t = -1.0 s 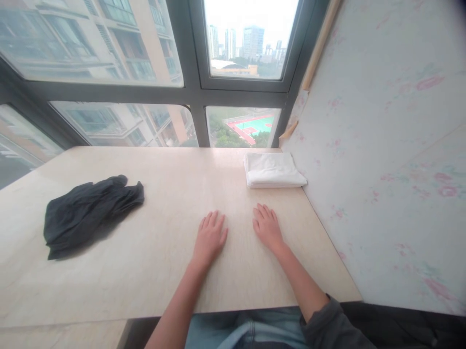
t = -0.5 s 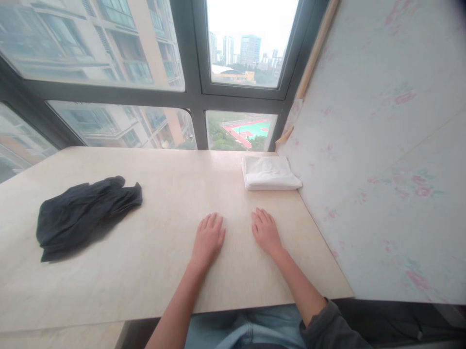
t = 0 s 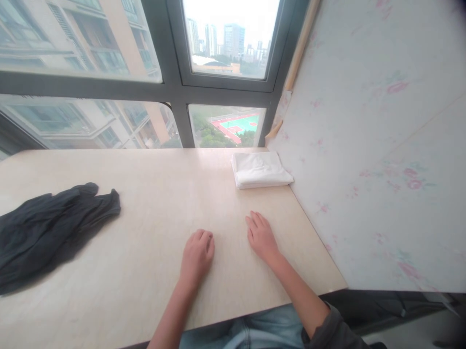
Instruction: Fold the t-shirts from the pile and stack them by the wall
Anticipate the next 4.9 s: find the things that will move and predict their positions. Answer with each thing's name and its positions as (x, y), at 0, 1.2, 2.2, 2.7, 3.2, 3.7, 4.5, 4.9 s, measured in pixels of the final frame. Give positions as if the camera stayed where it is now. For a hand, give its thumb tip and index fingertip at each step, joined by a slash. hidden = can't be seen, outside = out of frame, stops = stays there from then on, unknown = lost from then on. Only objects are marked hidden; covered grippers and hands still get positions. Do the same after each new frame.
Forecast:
white t-shirt with chest lettering: (261, 169) (261, 169) (261, 169) (261, 169) (261, 169) (257, 170) (243, 198) (231, 205)
left hand: (212, 239)/(213, 242) (226, 239)/(226, 245) (230, 242)/(230, 249) (230, 241)/(230, 248) (229, 241)/(229, 247) (228, 240)/(229, 247) (214, 236)/(218, 234) unknown
right hand: (250, 229)/(246, 218) (249, 239)/(250, 248) (249, 239)/(250, 248) (250, 236)/(252, 245) (265, 171)/(259, 164) (263, 170)/(262, 171) (260, 78)/(265, 87) (238, 121)/(245, 128)

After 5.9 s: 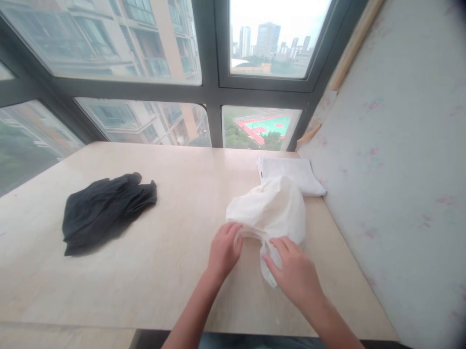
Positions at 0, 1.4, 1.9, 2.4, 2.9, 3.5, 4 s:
white t-shirt with chest lettering: (268, 215) (248, 257) (262, 288) (208, 194) (217, 224) (214, 213) (216, 211)
left hand: (242, 237)/(247, 227) (174, 226)/(176, 227) (88, 271)/(94, 260) unknown
right hand: (269, 252)/(268, 243) (312, 219)/(306, 223) (444, 233)/(411, 216) outside (249, 131)/(256, 136) (260, 217)/(259, 217) (257, 267)/(250, 255)

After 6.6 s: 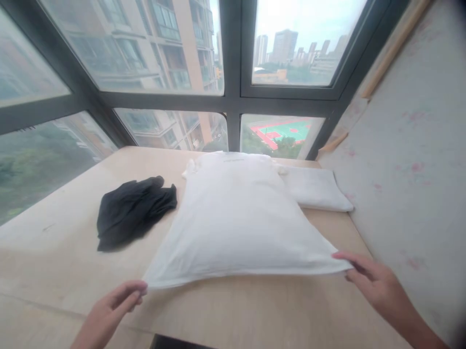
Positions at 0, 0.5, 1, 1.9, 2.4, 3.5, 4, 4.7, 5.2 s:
white t-shirt with chest lettering: (237, 215) (235, 232) (228, 234) (228, 234) (228, 234) (230, 247) (222, 240) (218, 233) (218, 233)
black t-shirt: (133, 210) (133, 210) (133, 210) (117, 206) (121, 206) stops
right hand: (346, 271)/(335, 261) (350, 298)/(339, 286) (337, 301)/(329, 293) (250, 274)/(246, 250) (294, 296)/(289, 268) (306, 290)/(306, 299) (232, 211)/(234, 198) (260, 184)/(262, 181) (290, 184)/(291, 185)

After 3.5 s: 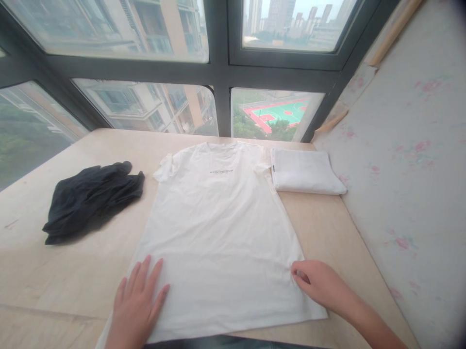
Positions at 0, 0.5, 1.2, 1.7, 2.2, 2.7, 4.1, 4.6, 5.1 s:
white t-shirt with chest lettering: (220, 236) (212, 229) (207, 222) (208, 222) (207, 219) (198, 220) (200, 211) stops
left hand: (161, 286)/(161, 261) (151, 285)/(150, 258) (195, 245)/(198, 229) (232, 251)/(240, 237) (232, 229)/(233, 212) (220, 237)/(223, 218) (255, 172)/(250, 164) (257, 175)/(255, 177) (256, 180)/(257, 179)
right hand: (296, 272)/(295, 280) (221, 199)/(224, 185) (251, 170)/(253, 166) (282, 169)/(283, 169) (267, 165)/(261, 160) (263, 158)/(264, 156) (271, 159)/(264, 156) (254, 148)/(248, 151) (251, 163)/(248, 163)

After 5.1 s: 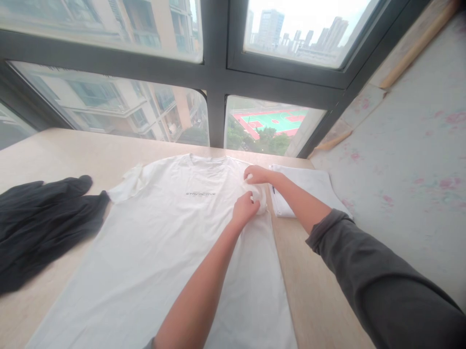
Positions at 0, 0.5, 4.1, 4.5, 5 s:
white t-shirt with chest lettering: (183, 252) (185, 251) (231, 262) (226, 258) (223, 254)
left hand: (255, 203)/(256, 202) (247, 205)/(245, 205) unknown
right hand: (248, 181)/(245, 181) (258, 169)/(247, 167) (239, 176)/(239, 169) (203, 185)/(201, 177) (202, 188)/(200, 181)

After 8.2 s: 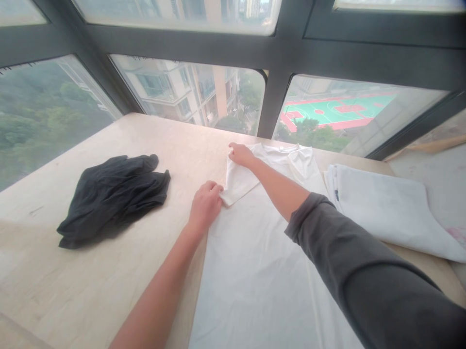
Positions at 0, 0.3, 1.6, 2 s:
white t-shirt with chest lettering: (262, 247) (260, 246) (268, 253) (298, 261)
right hand: (232, 154)/(229, 147) (234, 151)/(227, 150) (228, 165)/(224, 159) (275, 160)/(273, 152)

